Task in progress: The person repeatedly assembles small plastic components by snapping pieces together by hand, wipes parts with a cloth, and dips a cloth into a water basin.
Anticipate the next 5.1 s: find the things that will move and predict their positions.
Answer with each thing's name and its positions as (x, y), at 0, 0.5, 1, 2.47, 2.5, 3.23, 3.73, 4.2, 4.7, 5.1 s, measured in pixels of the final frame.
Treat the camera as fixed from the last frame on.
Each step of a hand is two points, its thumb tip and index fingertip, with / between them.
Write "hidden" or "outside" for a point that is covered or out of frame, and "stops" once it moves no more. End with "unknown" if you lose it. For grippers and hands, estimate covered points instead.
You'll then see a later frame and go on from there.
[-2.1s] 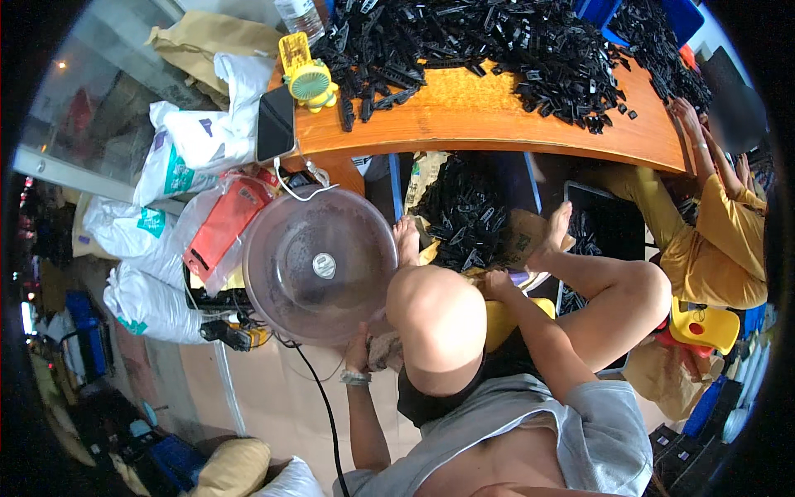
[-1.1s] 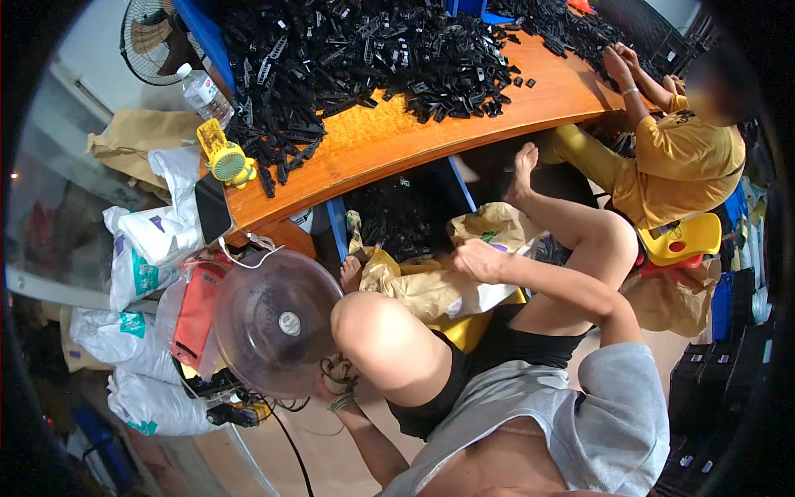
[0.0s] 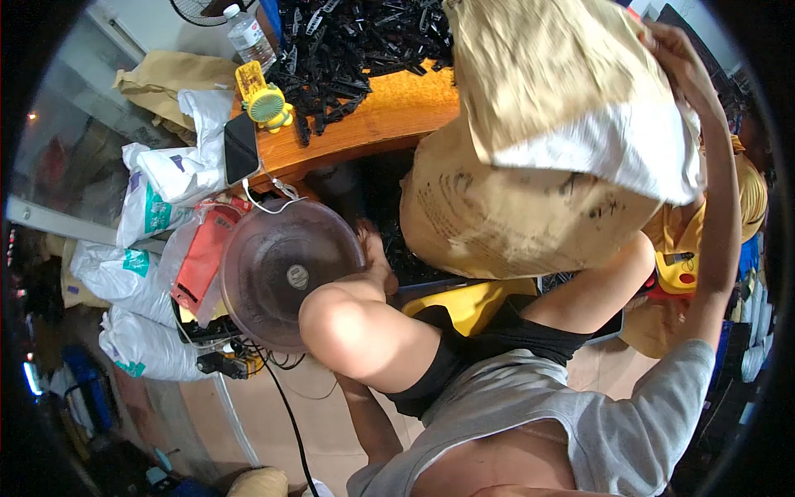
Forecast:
brown paper sack with white lining: (547, 149) (631, 195) (728, 297) (255, 439) (254, 433) (228, 392) (228, 342) stops
beige cloth with dark trim: hidden hidden hidden hidden hidden (380, 296) (380, 308) (379, 316) (359, 349) (221, 433)
left hand: (275, 297)/(301, 278) (320, 272)/(334, 261) (367, 279)/(379, 273) (387, 295)/(394, 291) (385, 294)/(393, 290) (357, 309)/(361, 307) (382, 303)/(382, 299) (368, 313)/(376, 300) (324, 339)/(331, 339) (243, 427)/(225, 403)
right hand: (643, 42)/(630, 29) (738, 132)/(728, 116) unknown

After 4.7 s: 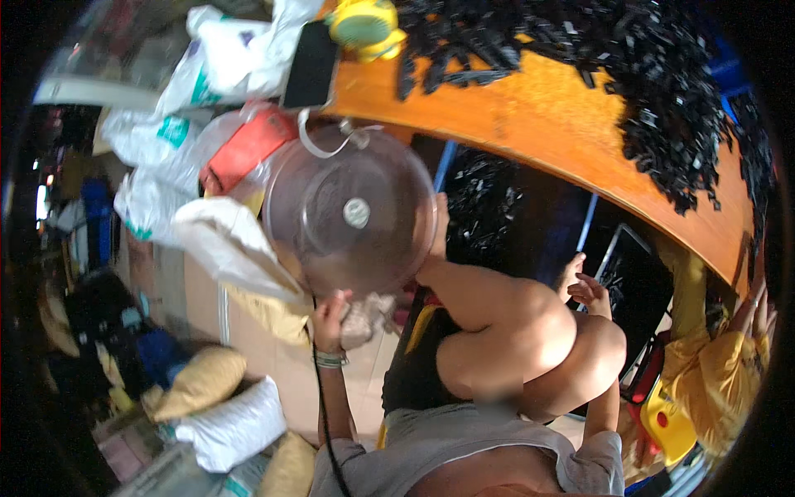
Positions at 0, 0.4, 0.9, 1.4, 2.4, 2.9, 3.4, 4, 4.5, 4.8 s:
beige cloth with dark trim: (366, 318) (202, 351) (449, 182) (573, 209) (518, 98) (546, 84) (544, 92) stops
long black plastic clip body: hidden hidden hidden hidden hidden hidden hidden (376, 204) (405, 251) (464, 249)
left hand: (337, 294)/(345, 294) (223, 352)/(214, 324) (406, 108)/(443, 131) (532, 143)/(519, 153) (502, 133)/(488, 96) (534, 118)/(526, 77) (506, 53)/(509, 32) (369, 208)/(365, 185) (398, 257)/(394, 243) (415, 215)/(402, 167)
right hand: (581, 280)/(575, 275) (574, 248)/(562, 245) (587, 323)/(579, 322) (601, 206)/(591, 197) (527, 118)/(537, 91) (546, 100)/(559, 78) (558, 110)/(565, 89) (570, 118)/(568, 98) (551, 324)/(507, 290) (489, 309)/(455, 270)

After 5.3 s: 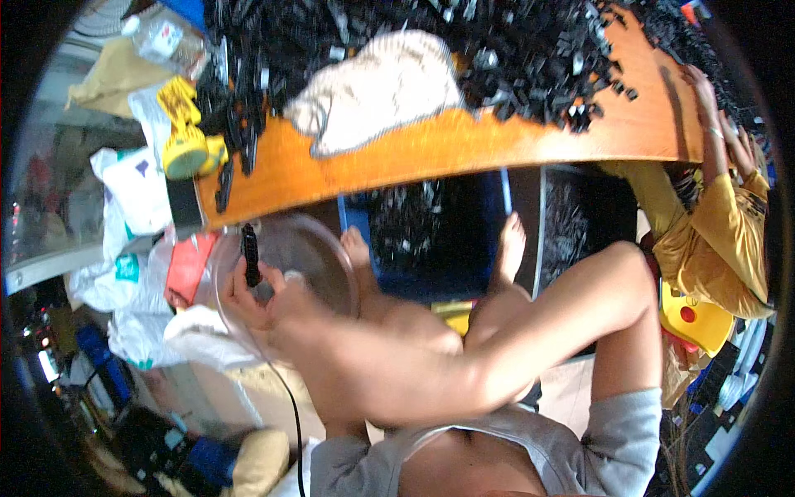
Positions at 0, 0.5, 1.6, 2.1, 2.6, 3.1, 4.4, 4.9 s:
long black plastic clip body: (251, 255) (410, 161) (404, 162) (404, 162) (409, 160) (402, 161) hidden hidden
small black plastic cap: hidden hidden (440, 74) (436, 70) (447, 135) (435, 157) hidden hidden
long black plastic clip body: hidden hidden hidden hidden hidden hidden (368, 150) (272, 276)
small black plastic cap: hidden hidden (449, 79) (449, 79) (449, 79) (449, 79) (452, 88) (452, 100)
left hand: (234, 286)/(217, 279) (416, 173)/(408, 128) (394, 173)/(385, 148) (392, 172)/(384, 150) (390, 170)/(387, 151) (389, 171)/(388, 151) (369, 158)/(369, 128) (283, 282)/(271, 269)
right hand: (313, 339)/(281, 315) (472, 108)/(457, 79) (466, 98)/(458, 74) (440, 81)/(442, 70) (465, 117)/(438, 125) (439, 169)/(436, 145) (461, 112)/(459, 90) (471, 113)/(462, 91)

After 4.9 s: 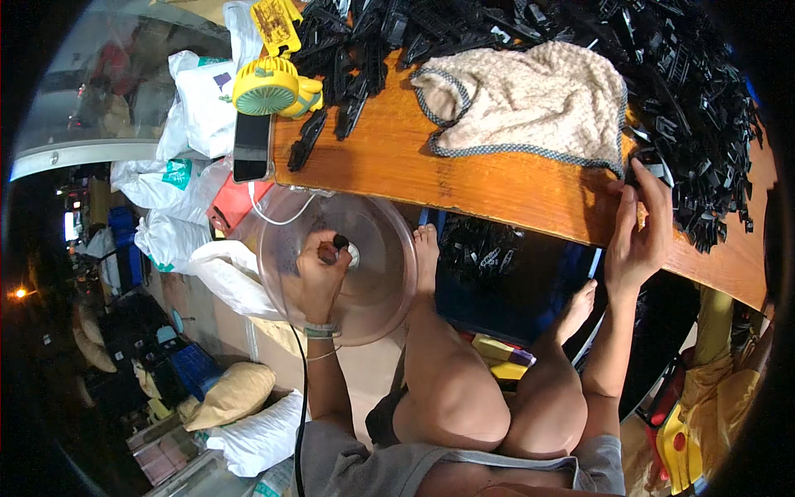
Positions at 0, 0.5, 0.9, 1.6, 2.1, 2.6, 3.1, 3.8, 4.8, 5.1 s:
beige cloth with dark trim: (528, 106) (528, 106) (528, 106) (528, 106) (528, 106) (541, 153) (563, 160) (613, 163) (604, 101) (604, 101)
long black plastic clip body: (338, 244) (336, 230) (336, 249) (536, 213) (526, 213) hidden hidden hidden hidden hidden
small black plastic cap: (634, 174) (633, 180) (648, 175) (604, 228) (564, 224) hidden hidden hidden hidden hidden
small black plastic cap: hidden hidden hidden hidden hidden hidden hidden (681, 159) (618, 205) (630, 211)
left hand: (347, 254)/(339, 236) (333, 252)/(323, 247) (321, 265)/(313, 259) (510, 215)/(520, 194) (519, 228)/(525, 201) (517, 270)/(531, 252) (569, 251)/(601, 214) (605, 273)/(632, 238) (647, 91)/(662, 81) (619, 122)/(644, 107)
right hand: (632, 186)/(635, 159) (631, 194)/(635, 171) (639, 196)/(644, 169) (587, 233)/(594, 200) (556, 243)/(562, 218) (637, 265)/(644, 250) (636, 225)/(649, 205) (680, 181)/(693, 166) (597, 222)/(629, 191) (614, 225)/(639, 197)

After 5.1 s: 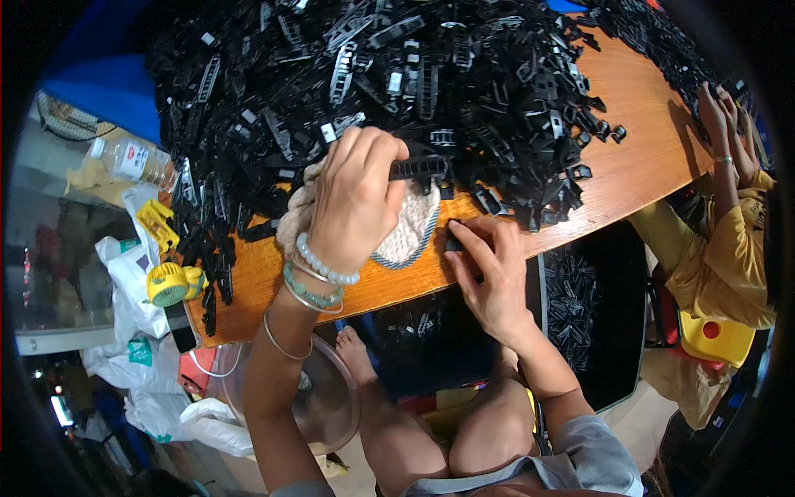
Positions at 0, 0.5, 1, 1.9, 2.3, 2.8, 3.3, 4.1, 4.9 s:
long black plastic clip body: (419, 168) (409, 262) (391, 259) (382, 275) (389, 273) (399, 320) hidden hidden hidden
small black plastic cap: (455, 236) (453, 232) (449, 246) (406, 271) (424, 266) (416, 314) hidden hidden hidden
long black plastic clip body: hidden hidden hidden hidden hidden hidden hidden (369, 260) (394, 267)
small black plastic cap: hidden hidden hidden hidden hidden hidden (481, 187) (469, 218) (417, 263)
left hand: (395, 180)/(398, 156) (399, 270)/(392, 251) (382, 253)/(367, 237) (379, 284)/(371, 267) (381, 283)/(373, 266) (392, 303)/(370, 270) (469, 147)/(493, 131) (368, 272)/(354, 257) (392, 273)/(389, 258)
right hand: (451, 255)/(452, 222) (461, 247)/(455, 216) (473, 254)/(460, 225) (424, 282)/(414, 259) (440, 277)/(432, 254) (432, 320)/(420, 301) (480, 197)/(483, 175) (474, 228)/(473, 211) (426, 276)/(414, 251)

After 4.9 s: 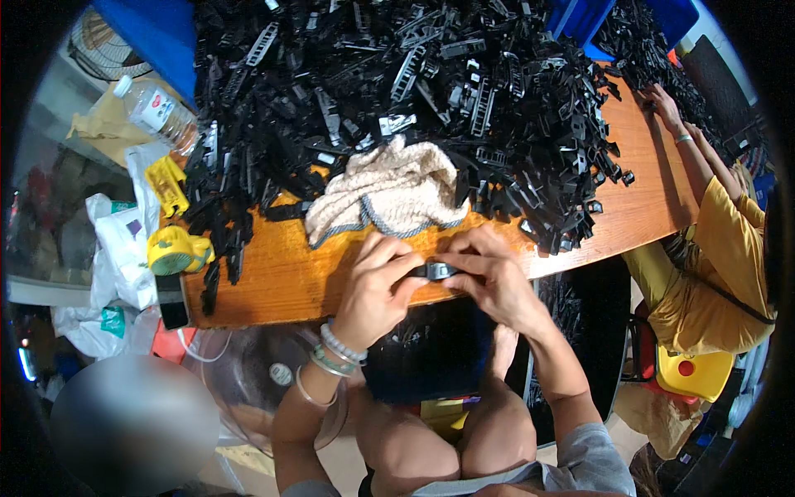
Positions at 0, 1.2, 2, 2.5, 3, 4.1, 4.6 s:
long black plastic clip body: (286, 211) (329, 289) (413, 280) (398, 280) hidden hidden hidden
small black plastic cap: hidden (494, 229) (486, 248) (418, 280) hidden hidden hidden
long black plastic clip body: hidden hidden hidden (236, 261) (236, 267) (280, 396) (400, 293)
small black plastic cap: hidden hidden hidden hidden (480, 233) (492, 229) (440, 284)
left hand: (413, 276)/(414, 261) (314, 294)/(315, 276) (389, 291)/(388, 271) (400, 289)/(397, 272) (254, 270)/(239, 269) (280, 405)/(277, 405) (382, 307)/(378, 291)
right hand: (446, 283)/(439, 257) (503, 243)/(500, 216) (471, 270)/(485, 241) (429, 289)/(428, 266) (481, 258)/(483, 235) (508, 234)/(494, 212) (446, 292)/(441, 270)

